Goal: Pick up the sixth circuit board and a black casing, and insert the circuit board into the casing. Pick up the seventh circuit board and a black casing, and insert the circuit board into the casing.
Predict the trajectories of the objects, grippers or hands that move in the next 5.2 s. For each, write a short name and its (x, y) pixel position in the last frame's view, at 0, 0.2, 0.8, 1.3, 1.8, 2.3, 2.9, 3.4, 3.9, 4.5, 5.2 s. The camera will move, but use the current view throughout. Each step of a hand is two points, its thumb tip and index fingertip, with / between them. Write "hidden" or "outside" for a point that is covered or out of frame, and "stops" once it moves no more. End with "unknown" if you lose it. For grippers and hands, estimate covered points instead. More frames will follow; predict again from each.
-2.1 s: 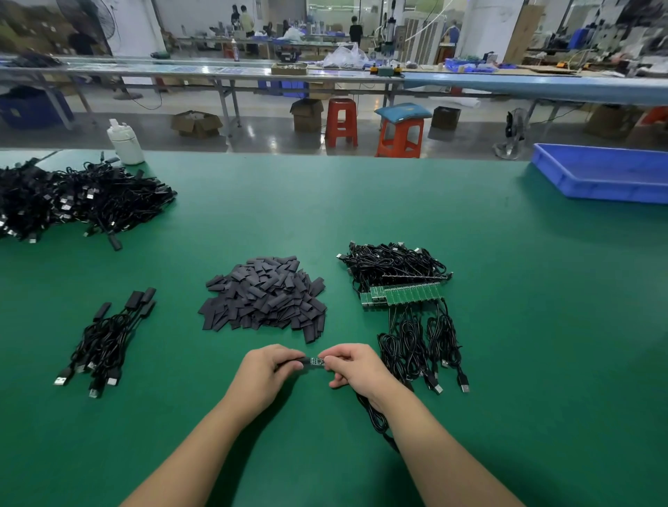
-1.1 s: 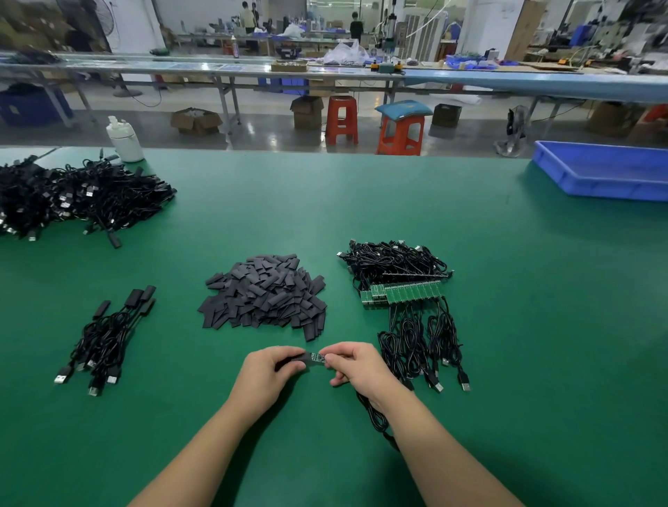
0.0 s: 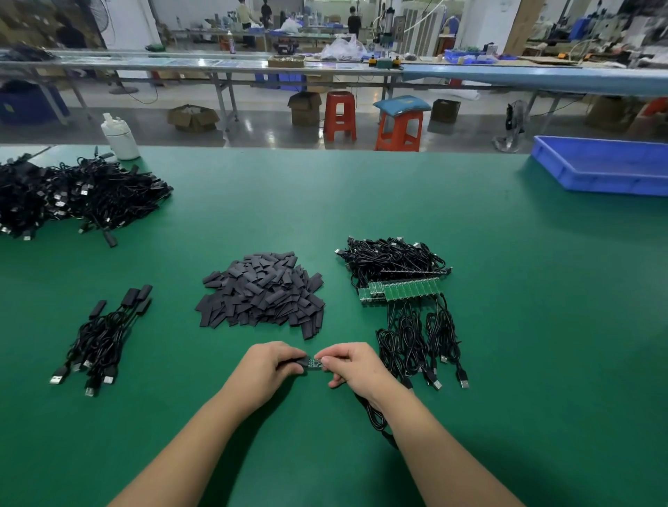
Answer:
circuit board with black USB cable: (369, 408) (369, 408) (365, 408) (366, 409) (367, 408) (359, 397) (261, 352) (162, 332) (134, 335) stops
black casing: (302, 363) (303, 362) (310, 358) (314, 358) (319, 358) (327, 333) (276, 333) (176, 297) (151, 294) stops
left hand: (302, 365)/(307, 354) (303, 365)/(307, 353) (311, 361)/(315, 353) (314, 361)/(319, 354) (320, 357)/(323, 351) (312, 346)/(309, 336) (286, 334)/(285, 345) (155, 337)/(151, 324) (175, 336)/(157, 328) (339, 338)/(339, 345) (338, 339)/(340, 340)
right hand: (322, 362)/(314, 359) (323, 360)/(314, 357) (322, 354)/(314, 354) (325, 355)/(322, 371) (327, 356)/(315, 366) (337, 344)/(327, 343) (332, 332)/(331, 321) (333, 358)/(333, 339) (332, 359)/(333, 339) (386, 292)/(383, 265) (390, 293)/(394, 292)

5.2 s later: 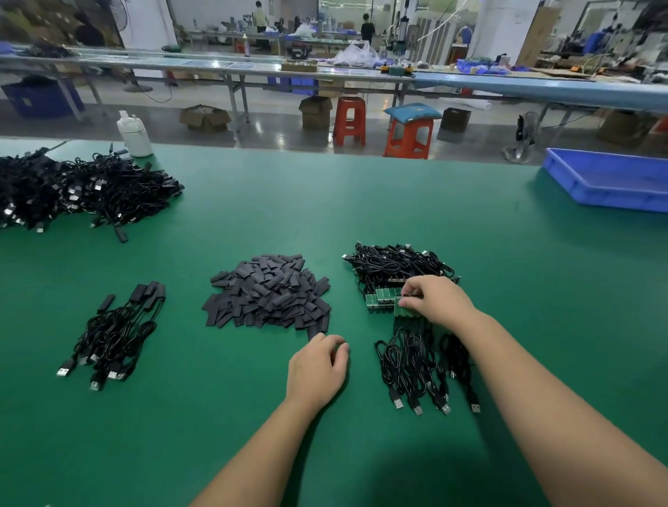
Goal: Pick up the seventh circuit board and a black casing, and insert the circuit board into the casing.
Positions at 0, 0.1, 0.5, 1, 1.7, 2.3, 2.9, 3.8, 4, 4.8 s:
strip of green circuit boards with cables: (422, 307) (417, 312) (404, 320) (403, 316) (436, 307) stops
circuit board with black USB cable: hidden hidden (380, 377) (379, 377) (328, 376) (330, 382) (360, 404) (360, 412) (359, 407) (363, 416)
black casing: hidden hidden hidden hidden hidden hidden (308, 335) (300, 342) (301, 345) (295, 357)
left hand: (344, 345)/(345, 346) (348, 343)/(348, 341) (374, 323)/(382, 329) (359, 319)/(368, 331) (330, 316)/(334, 318) (313, 332)/(311, 335) (310, 333)/(313, 332) (299, 348)/(294, 332) (298, 349)/(294, 344) (287, 350)/(300, 352)
right hand: (398, 300)/(402, 300) (395, 302)/(396, 303) (381, 308)/(381, 313) (379, 303)/(377, 308) (345, 312)/(324, 328) (369, 338)/(362, 340) (345, 349)/(337, 345) (339, 355)/(332, 349) (338, 360)/(332, 349) (331, 374)/(324, 365)

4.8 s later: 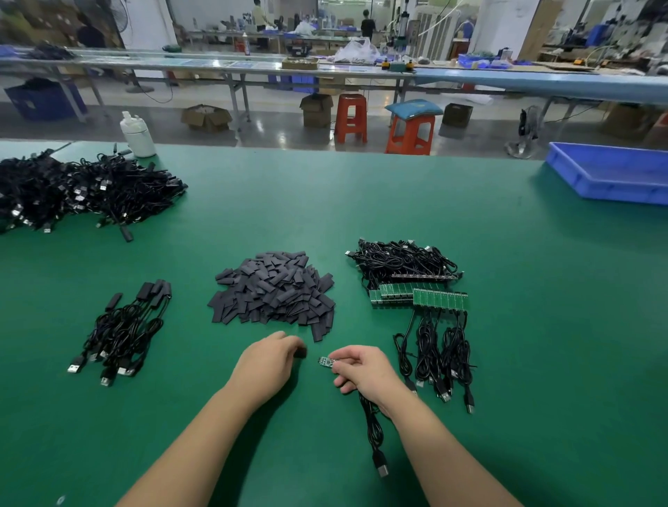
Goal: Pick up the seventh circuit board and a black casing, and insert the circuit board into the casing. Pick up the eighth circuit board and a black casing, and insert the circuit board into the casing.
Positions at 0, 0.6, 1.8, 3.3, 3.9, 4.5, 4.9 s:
circuit board with black USB cable: (368, 410) (369, 409) (371, 411) (370, 414) (359, 381) (328, 369) (189, 326)
black casing: (301, 352) (313, 360) (323, 364) (335, 368) (373, 311) (354, 301) (212, 298)
left hand: (292, 345)/(305, 347) (308, 360)/(313, 353) (319, 364)/(328, 354) (324, 368)/(334, 355) (361, 373)/(359, 362) (338, 361)/(332, 346) (196, 333)/(176, 331)
right hand: (336, 369)/(329, 360) (336, 367)/(330, 360) (335, 369)/(329, 360) (341, 366)/(328, 354) (367, 330)/(363, 317) (360, 329)/(350, 333) (341, 361)/(340, 349)

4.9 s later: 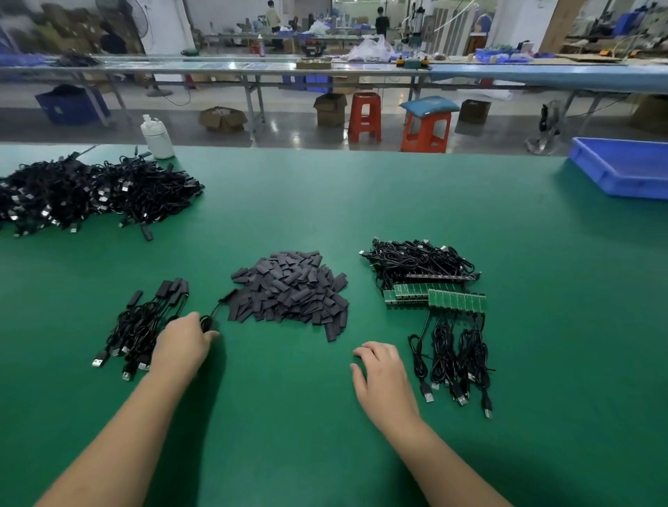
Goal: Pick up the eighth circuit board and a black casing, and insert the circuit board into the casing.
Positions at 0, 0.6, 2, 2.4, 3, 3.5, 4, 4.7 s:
strip of green circuit boards with cables: (457, 301) (457, 301) (451, 301) (437, 306) (417, 323) (423, 321) (453, 311) (449, 311)
circuit board with black USB cable: (206, 324) (187, 323) (179, 321) stops
black casing: (228, 297) (206, 286) (199, 280) stops
circuit board with black USB cable: (419, 355) (419, 355) (419, 355) (411, 362) (409, 394) (411, 393) (373, 401) (364, 378)
left hand: (213, 330)/(193, 328) (183, 342)/(189, 339) (357, 366)/(359, 340) (367, 359)/(367, 339) (386, 327)/(393, 333) (387, 325)/(395, 339) (355, 337)/(359, 347) (342, 320)/(341, 322)
right hand: (355, 361)/(354, 349) (355, 363)/(354, 350) (434, 298)/(448, 282) (422, 300)/(432, 295) (392, 312)/(391, 310) (398, 307)/(399, 307) (435, 300)/(442, 296) (356, 331)/(347, 347)

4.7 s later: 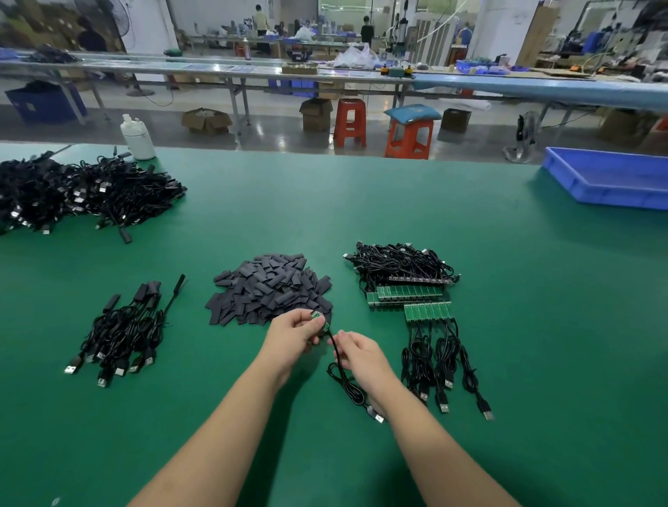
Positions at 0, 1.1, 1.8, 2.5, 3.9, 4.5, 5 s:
circuit board with black USB cable: (345, 378) (362, 396) (362, 397) (369, 398) stops
black casing: hidden (312, 333) (306, 340) (307, 358) (322, 361) (323, 357) (321, 366)
left hand: (325, 322)/(324, 324) (318, 335)/(313, 323) (302, 344)/(302, 340) (306, 358)/(308, 350) (320, 361)/(325, 358) (317, 357)/(320, 354) (324, 365)/(327, 358)
right hand: (339, 332)/(331, 349) (344, 344)/(337, 350) (342, 350)/(334, 355) (340, 353)/(337, 369) (333, 359)/(327, 368) (332, 356)/(325, 363) (331, 371)/(333, 363)

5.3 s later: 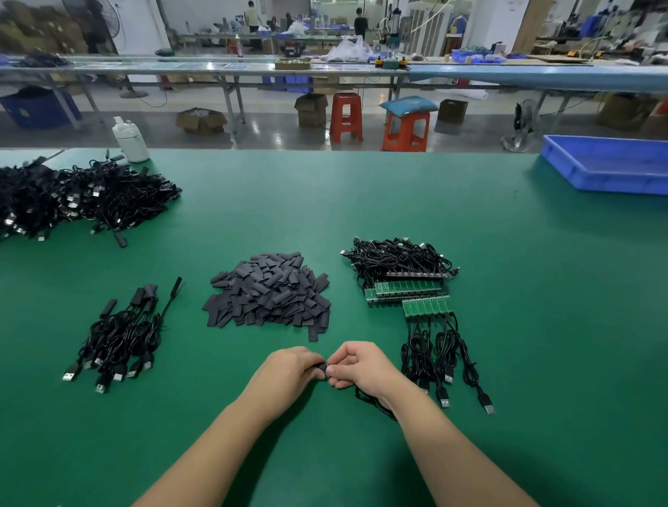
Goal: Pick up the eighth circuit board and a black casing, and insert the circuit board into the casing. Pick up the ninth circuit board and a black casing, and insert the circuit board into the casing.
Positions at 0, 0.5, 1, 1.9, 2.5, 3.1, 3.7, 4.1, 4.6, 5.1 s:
circuit board with black USB cable: (368, 398) (369, 399) (367, 398) (367, 398) (363, 400) (354, 371) (326, 373) (220, 333) (171, 316) (168, 325)
black casing: (322, 368) (321, 368) (320, 368) (328, 365) (328, 361) (354, 302) (348, 306) (235, 307) (180, 289) (180, 287)
left hand: (324, 367)/(327, 362) (320, 366)/(327, 363) (323, 367)/(326, 357) (326, 365)/(334, 356) (317, 365)/(330, 349) (344, 364)/(348, 365) (335, 371)/(340, 369) (239, 316)/(237, 307) (169, 325)/(160, 315) (304, 348)/(301, 326)
right hand: (328, 372)/(331, 367) (327, 371)/(329, 367) (326, 370)/(328, 367) (335, 364)/(326, 355) (331, 368)/(325, 345) (353, 312)/(343, 309) (349, 316)/(338, 315) (353, 354)/(351, 338) (357, 358)/(351, 333) (371, 323)/(373, 325)

